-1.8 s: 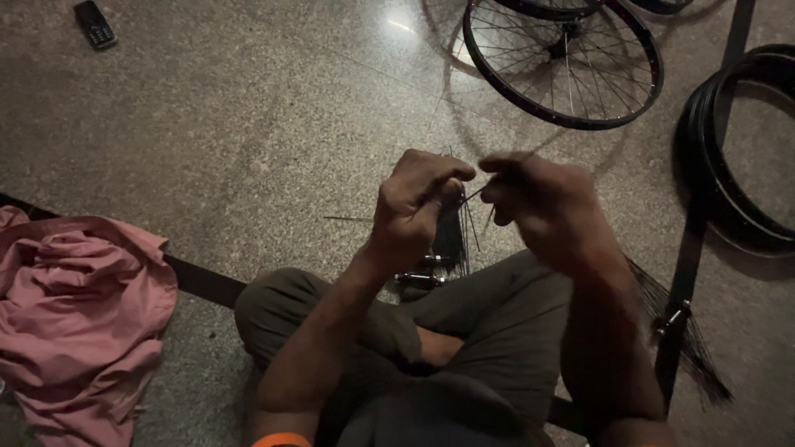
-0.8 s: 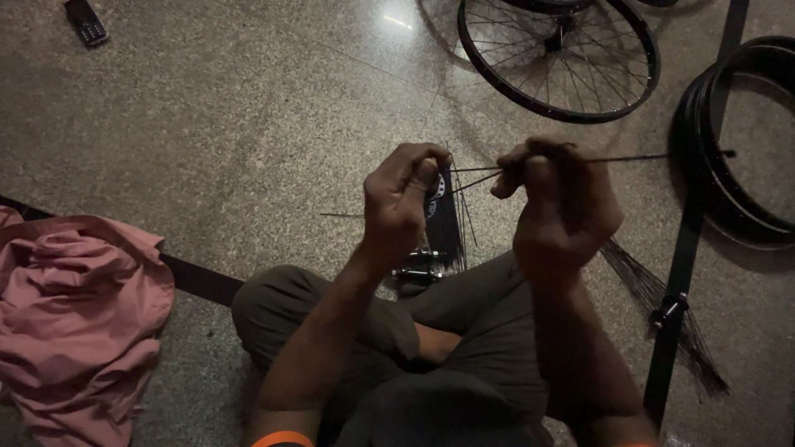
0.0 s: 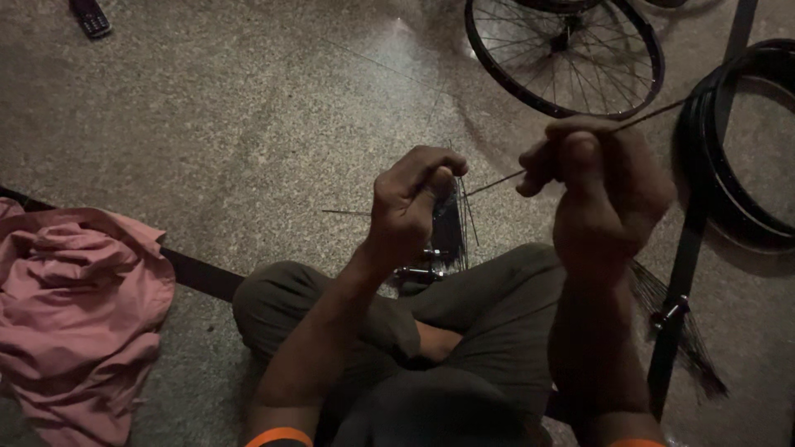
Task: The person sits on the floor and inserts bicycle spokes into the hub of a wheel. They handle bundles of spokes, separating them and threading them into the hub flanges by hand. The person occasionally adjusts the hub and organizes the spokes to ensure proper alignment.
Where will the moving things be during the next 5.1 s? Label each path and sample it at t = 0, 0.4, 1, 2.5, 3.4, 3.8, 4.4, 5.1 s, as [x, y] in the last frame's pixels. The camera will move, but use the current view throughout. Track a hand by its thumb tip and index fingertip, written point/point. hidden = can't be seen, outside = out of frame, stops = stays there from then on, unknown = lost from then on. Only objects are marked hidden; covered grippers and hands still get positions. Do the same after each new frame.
black bicycle hub with spokes: [439, 196] [439, 197] [435, 188] [421, 181] [425, 185] [421, 189] [427, 193] [429, 192]
small bunch of black spokes: [596, 134] [585, 119] hidden hidden hidden hidden hidden hidden
small bunch of black spokes: hidden hidden hidden [478, 185] [604, 225] [605, 230] [477, 154] [627, 185]
left hand: [448, 169]/[458, 165] [449, 171]/[460, 165] [437, 164]/[453, 165] [445, 178]/[443, 162] [457, 177]/[448, 163] [457, 181]/[448, 168] [460, 189]/[454, 175] [461, 190]/[458, 175]
right hand: [569, 138]/[542, 138] [562, 132]/[534, 131] [502, 149]/[504, 147] [470, 188]/[468, 183] [571, 220]/[554, 211] [584, 216]/[562, 201] [481, 175]/[491, 173] [554, 188]/[531, 183]

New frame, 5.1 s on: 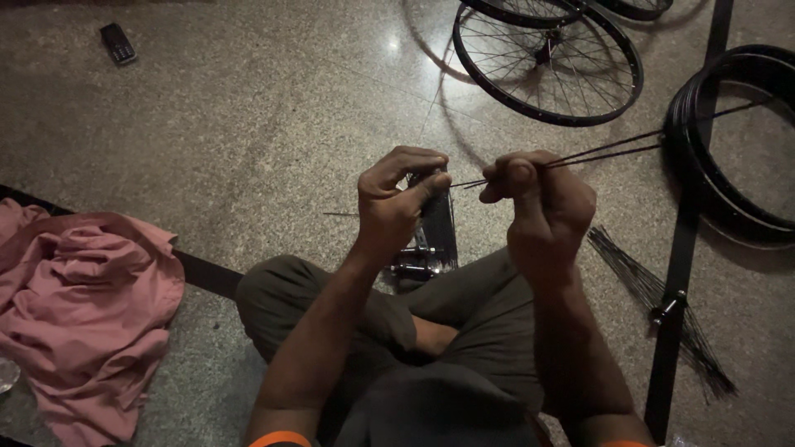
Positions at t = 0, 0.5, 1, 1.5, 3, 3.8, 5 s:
black bicycle hub with spokes: [417, 181] [424, 191] [420, 188] [408, 180] [415, 195] [477, 155] [512, 179]
small bunch of black spokes: [584, 156] [471, 152] [479, 178] hidden hidden hidden hidden
left hand: [446, 179]/[442, 165] [452, 188]/[455, 173] [444, 184]/[446, 168] [429, 178]/[434, 161] [418, 158]/[425, 145] [452, 189]/[444, 166] [416, 113]/[410, 117]
right hand: [520, 164]/[502, 162] [462, 161]/[469, 165] [471, 160]/[470, 148] [450, 198]/[452, 193] [423, 229]/[415, 199] [516, 197]/[504, 155] [556, 212]/[538, 172]

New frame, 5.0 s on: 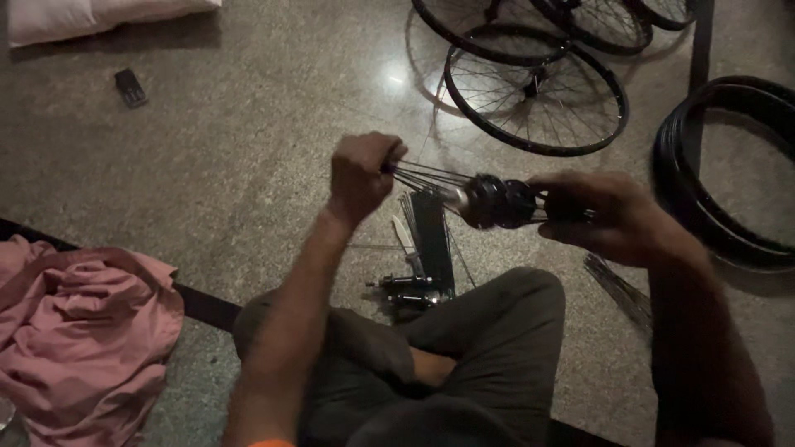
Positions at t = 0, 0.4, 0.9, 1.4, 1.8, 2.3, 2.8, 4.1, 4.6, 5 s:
black bicycle hub with spokes: [497, 202] [461, 260] [432, 243] [396, 204] [370, 175] [344, 163] [358, 182] [406, 218] [410, 233] [405, 235]
bunch of black spokes: hidden hidden hidden hidden hidden hidden [457, 247] [467, 184] [456, 197] [589, 214]
left hand: [404, 143]/[398, 147] [450, 124]/[426, 105] [444, 142]/[437, 88] [431, 162]/[423, 158] [355, 125]/[352, 129] [280, 145]/[286, 132] [297, 156]/[305, 150] [367, 208]/[368, 197] [344, 204]/[351, 199] [334, 201]/[346, 202]
right hand: [541, 233]/[521, 195] [499, 225]/[483, 202] [465, 144]/[440, 157] [409, 121]/[391, 113] [420, 203]/[419, 188] [459, 234]/[470, 227] [447, 239]/[459, 235] [466, 183]/[452, 185] [448, 204]/[443, 199] [556, 218]/[541, 207]

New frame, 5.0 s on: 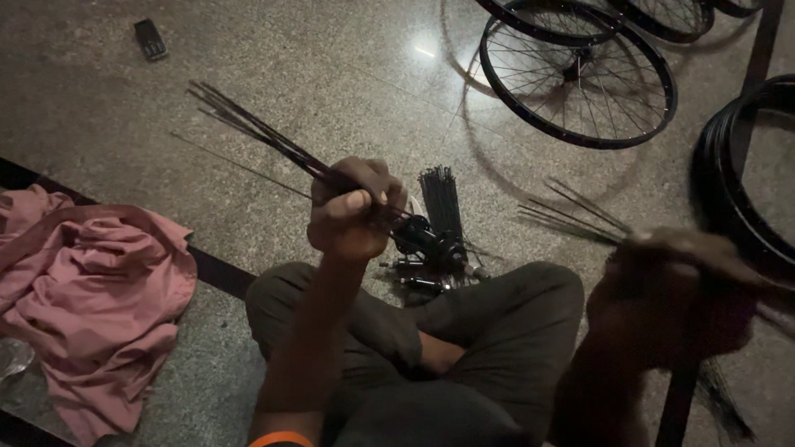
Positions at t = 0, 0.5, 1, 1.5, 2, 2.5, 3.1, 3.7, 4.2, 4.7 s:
black bicycle hub with spokes: [431, 243] [435, 244] [431, 241] [421, 237] [414, 208] [419, 208] [430, 188] [448, 184] stops
bunch of black spokes: [646, 251] [582, 261] [555, 246] [532, 218] [593, 226] [563, 198] [643, 176] [595, 220] [594, 221] [544, 188]
left hand: [358, 199]/[370, 200] [362, 203]/[373, 203] [364, 200]/[376, 201] [334, 167]/[349, 174] [339, 106]/[355, 127] [346, 104]/[361, 126] [323, 107]/[341, 130] [330, 143]/[345, 154] stops
right hand: [606, 249]/[589, 233] [594, 272]/[550, 244] [543, 249]/[530, 232] [500, 225]/[491, 215] [589, 235]/[552, 220] [563, 199]/[522, 197] [641, 202]/[602, 183] [600, 217]/[573, 207] [587, 219]/[570, 200] [514, 198]/[512, 191]

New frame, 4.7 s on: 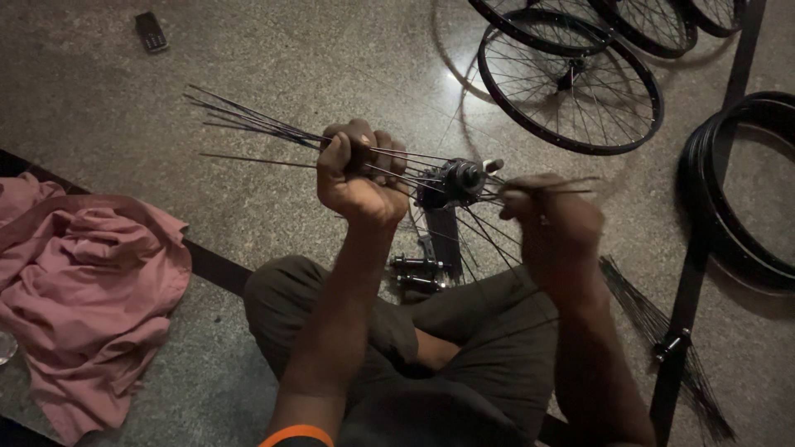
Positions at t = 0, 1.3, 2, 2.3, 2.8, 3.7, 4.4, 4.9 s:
black bicycle hub with spokes: [450, 183] [453, 178] [458, 174] [456, 181] [431, 160] [429, 177] [420, 172] [416, 173]
bunch of black spokes: [540, 189] [587, 250] [585, 234] [565, 222] [544, 194] [530, 191] [496, 177] [509, 180]
left hand: [336, 138]/[350, 148] [341, 147]/[355, 154] [352, 143]/[362, 150] [362, 143]/[370, 146] [330, 135]/[348, 143] [332, 147]/[346, 157] [320, 140]/[340, 150] [311, 139]/[333, 147]
right hand: [512, 197]/[509, 191] [591, 254]/[575, 226] [573, 231]/[565, 209] [555, 216]/[545, 204] [534, 193]/[524, 181] [515, 190]/[518, 167] [469, 176]/[468, 160] [492, 174]/[495, 155]

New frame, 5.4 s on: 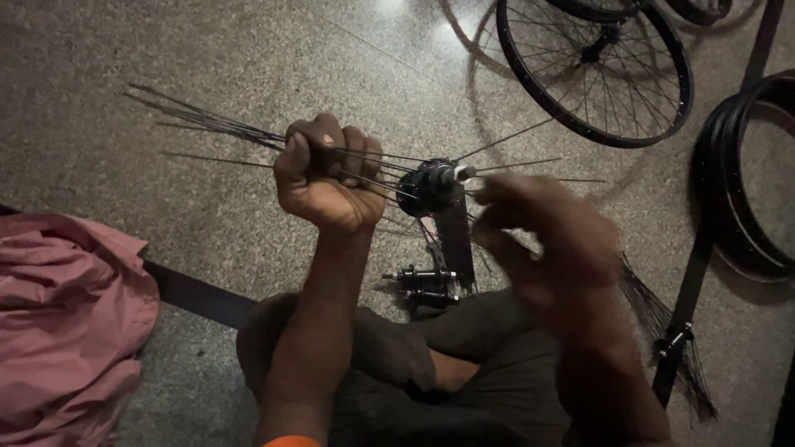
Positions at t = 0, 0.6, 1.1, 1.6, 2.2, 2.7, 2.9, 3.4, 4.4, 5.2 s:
black bicycle hub with spokes: [429, 186] [407, 190] [405, 191] [406, 198] [415, 201] [416, 199] [418, 197] [416, 197] stops
small bunch of black spokes: hidden hidden [479, 222] [608, 170] [555, 213] [543, 216] [545, 216] [545, 221] [543, 197] [543, 195]
left hand: [290, 137]/[321, 147] [342, 169]/[351, 165] [309, 124]/[327, 134] [306, 123]/[326, 133] [341, 139]/[353, 146] [343, 134]/[358, 144] [342, 133]/[356, 141] [340, 134]/[357, 142] [347, 139]/[359, 143] [340, 136]/[355, 142]
right hand: [476, 226]/[490, 183] [476, 220]/[488, 210] [466, 200]/[471, 205] [629, 183]/[624, 166] [583, 213]/[575, 187] [518, 209]/[514, 186] [536, 212]/[514, 189] [515, 214]/[514, 193] [522, 201]/[519, 178] [530, 196]/[523, 174]

